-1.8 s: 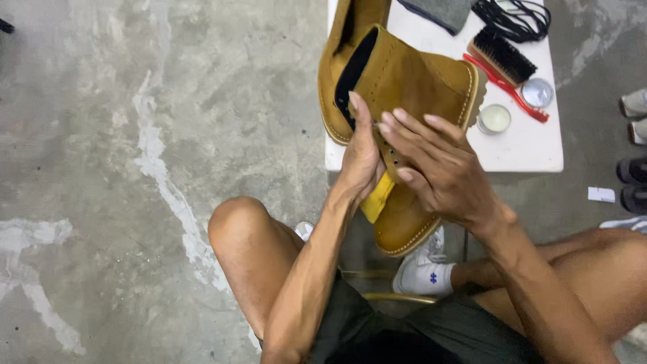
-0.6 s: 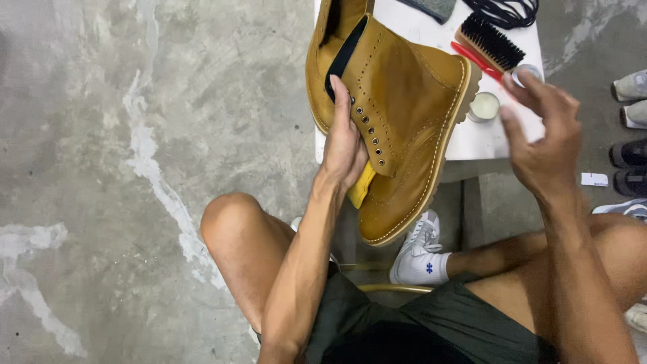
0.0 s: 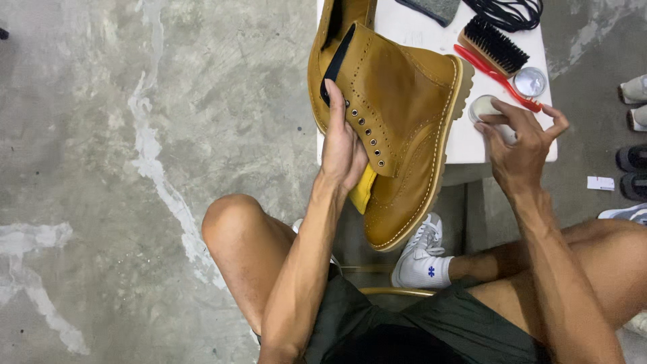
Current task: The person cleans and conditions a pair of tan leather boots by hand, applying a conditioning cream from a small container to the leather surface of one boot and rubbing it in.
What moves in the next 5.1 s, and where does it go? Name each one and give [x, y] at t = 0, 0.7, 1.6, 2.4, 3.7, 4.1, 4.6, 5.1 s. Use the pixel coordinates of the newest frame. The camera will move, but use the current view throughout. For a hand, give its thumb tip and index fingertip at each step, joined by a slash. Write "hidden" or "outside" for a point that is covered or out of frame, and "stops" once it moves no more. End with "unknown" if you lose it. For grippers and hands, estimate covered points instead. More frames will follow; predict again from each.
left hand: [328, 86]/[371, 66] [341, 86]/[396, 73] [337, 86]/[390, 69] [326, 87]/[378, 74] [335, 84]/[392, 72] [340, 84]/[392, 68] [332, 85]/[380, 74] [338, 85]/[388, 71]
right hand: [476, 120]/[491, 103] [392, 136]/[372, 98] [417, 161]/[394, 124] [482, 123]/[495, 99] [413, 115]/[398, 74] [400, 100]/[395, 49] [477, 134]/[493, 97] [484, 121]/[504, 93]

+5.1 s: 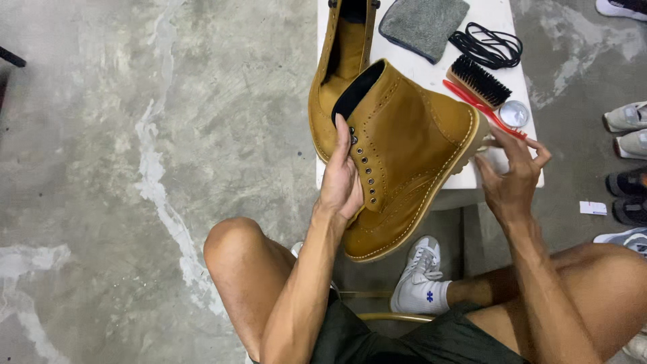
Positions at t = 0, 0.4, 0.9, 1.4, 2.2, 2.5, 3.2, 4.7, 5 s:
tan leather boot with yellow tongue: [402, 155] [408, 150] [405, 152] [409, 151] [396, 147] [394, 149] [393, 149] stops
left hand: [338, 121]/[384, 109] [353, 116]/[407, 101] [354, 117]/[404, 100] [355, 117]/[405, 94] [328, 108]/[384, 93] [325, 110]/[377, 95] [329, 110]/[385, 96] [326, 109]/[376, 94] [328, 108]/[383, 95]
right hand: [475, 154]/[492, 129] [438, 150]/[442, 98] [415, 136]/[404, 85] [414, 138]/[401, 83] [465, 161]/[477, 129] [469, 152]/[477, 132] [445, 147]/[450, 99] [473, 156]/[477, 134] [456, 164]/[475, 139]

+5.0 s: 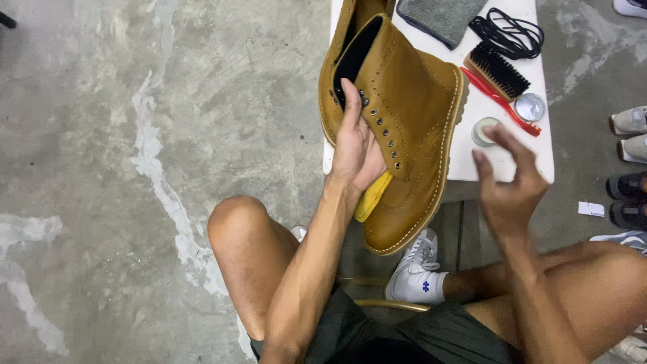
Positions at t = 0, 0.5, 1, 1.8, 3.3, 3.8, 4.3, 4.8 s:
left hand: [344, 84]/[403, 73] [347, 85]/[397, 73] [338, 87]/[390, 77] [338, 89]/[393, 76] [339, 80]/[394, 82] [340, 88]/[388, 76] [336, 86]/[387, 77] [342, 92]/[399, 80]
right hand: [470, 152]/[494, 126] [405, 191]/[401, 129] [418, 211]/[405, 156] [482, 146]/[493, 121] [412, 191]/[387, 139] [444, 194]/[414, 129] [428, 215]/[397, 162] [482, 148]/[494, 118]

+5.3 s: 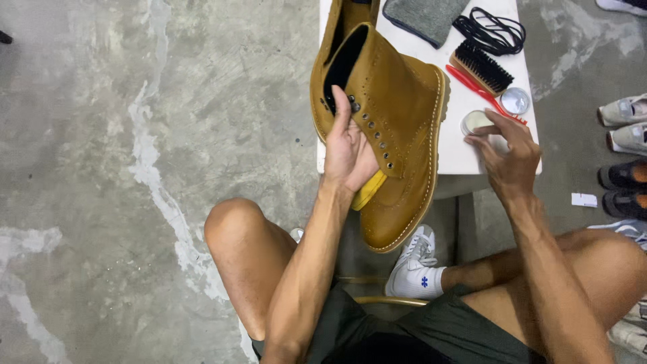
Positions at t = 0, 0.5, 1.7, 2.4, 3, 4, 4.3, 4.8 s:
left hand: [334, 90]/[390, 77] [345, 92]/[403, 75] [339, 91]/[400, 77] [340, 92]/[397, 76] [327, 91]/[375, 79] [322, 92]/[368, 73] [325, 90]/[356, 62] [324, 90]/[354, 58]
right hand: [465, 136]/[486, 111] [398, 129]/[381, 74] [410, 88]/[385, 39] [411, 85]/[403, 28] [419, 177]/[400, 121] [492, 143]/[485, 113] [472, 138]/[476, 125] [481, 137]/[509, 112]

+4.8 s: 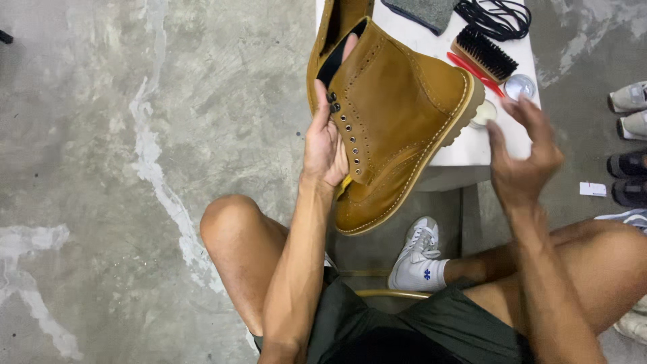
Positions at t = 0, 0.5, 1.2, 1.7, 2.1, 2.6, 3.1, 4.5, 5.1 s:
tan leather boot with yellow tongue: [394, 121] [396, 128] [400, 127] [399, 128] [402, 128] [405, 129] [395, 127] [405, 131] [411, 133]
left hand: [316, 82]/[348, 48] [343, 84]/[353, 55] [336, 83]/[379, 59] [326, 75]/[379, 67] [343, 77]/[376, 52] [332, 78]/[370, 44] [348, 83]/[383, 53] [429, 129]/[409, 51] [428, 129]/[404, 43]
right hand: [482, 127]/[510, 101] [404, 171]/[423, 101] [380, 154]/[382, 87] [402, 199]/[397, 131] [457, 146]/[472, 101] [475, 127]/[484, 101] [427, 123]/[429, 71] [400, 188]/[391, 104] [446, 206]/[441, 119]

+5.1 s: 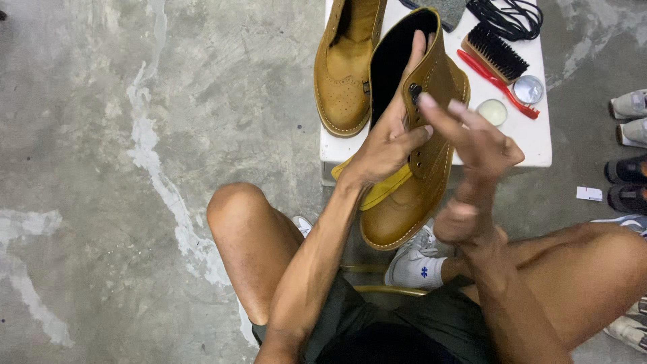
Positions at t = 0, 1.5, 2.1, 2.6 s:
tan leather boot with yellow tongue: [422, 129] [419, 126] [413, 122] [408, 124]
left hand: [440, 126]/[419, 36] [364, 74]/[410, 66] [347, 75]/[396, 61] [344, 77]/[391, 62]
right hand: [460, 206]/[459, 115] [426, 204]/[424, 147] [481, 137]/[498, 102] [479, 125]/[501, 103]

